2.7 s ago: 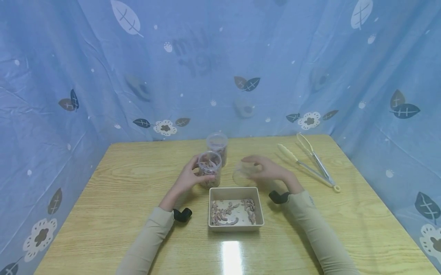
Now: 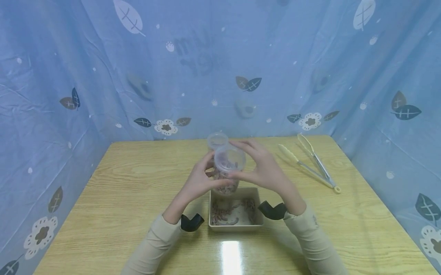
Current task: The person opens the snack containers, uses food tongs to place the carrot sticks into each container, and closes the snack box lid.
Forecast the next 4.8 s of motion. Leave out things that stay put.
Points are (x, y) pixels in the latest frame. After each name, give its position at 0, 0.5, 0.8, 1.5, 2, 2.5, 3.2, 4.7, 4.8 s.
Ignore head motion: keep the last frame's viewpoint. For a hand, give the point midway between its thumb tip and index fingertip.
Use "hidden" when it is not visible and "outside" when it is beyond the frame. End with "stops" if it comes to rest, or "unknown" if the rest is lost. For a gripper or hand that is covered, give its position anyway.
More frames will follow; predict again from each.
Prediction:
clear plastic snack jar: (226, 176) (229, 182) (227, 178) (230, 183) (232, 188) (227, 173) (232, 188) (226, 180) (228, 182)
clear round plastic lid: (230, 158) (232, 163) (230, 158) (232, 162) (235, 170) (230, 159) (235, 171) (228, 163) (230, 166)
left hand: (229, 165) (233, 170) (230, 166) (233, 171) (234, 177) (228, 166) (234, 179) (229, 171) (230, 173)
right hand: (231, 159) (235, 164) (234, 160) (236, 155) (238, 166) (229, 159) (239, 164) stops

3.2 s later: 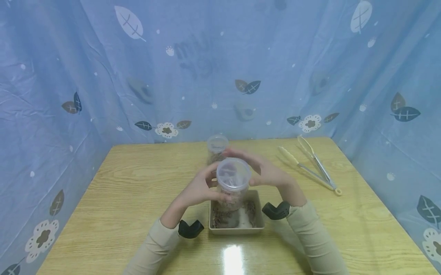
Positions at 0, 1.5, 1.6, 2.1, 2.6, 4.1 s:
clear plastic snack jar: (232, 190) (226, 182) (227, 184) (226, 180) (225, 181) (224, 169)
clear round plastic lid: (234, 173) (228, 166) (229, 168) (229, 165) (227, 165) (225, 158)
left hand: (233, 181) (228, 173) (229, 176) (228, 172) (228, 172) (220, 161)
right hand: (239, 166) (235, 166) (236, 167) (231, 167) (234, 164) (231, 159)

